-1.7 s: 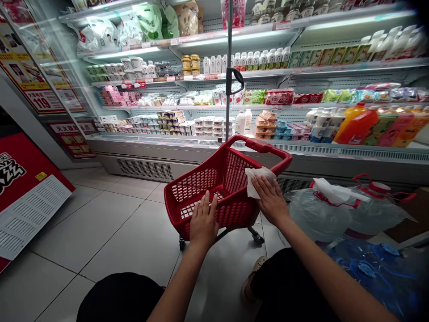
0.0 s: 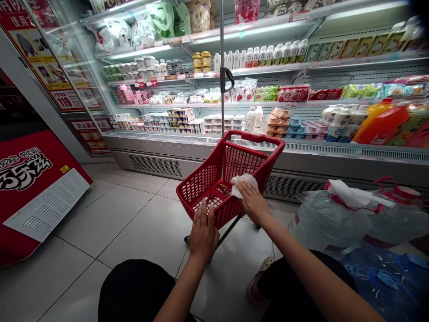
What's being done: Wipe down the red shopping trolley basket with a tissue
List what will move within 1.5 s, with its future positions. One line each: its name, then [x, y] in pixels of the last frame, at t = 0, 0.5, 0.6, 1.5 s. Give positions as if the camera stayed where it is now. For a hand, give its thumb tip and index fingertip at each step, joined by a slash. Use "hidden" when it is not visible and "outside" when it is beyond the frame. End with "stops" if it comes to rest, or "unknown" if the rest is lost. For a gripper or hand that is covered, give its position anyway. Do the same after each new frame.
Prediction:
white tissue: [243, 185] [236, 193] [243, 183] [260, 200]
left hand: [212, 226]/[214, 204] [211, 216]/[210, 197] [214, 214]/[212, 195] [228, 217]/[223, 196]
right hand: [240, 197]/[235, 181] [242, 206]/[232, 192] [246, 195]/[239, 182] [256, 218]/[255, 200]

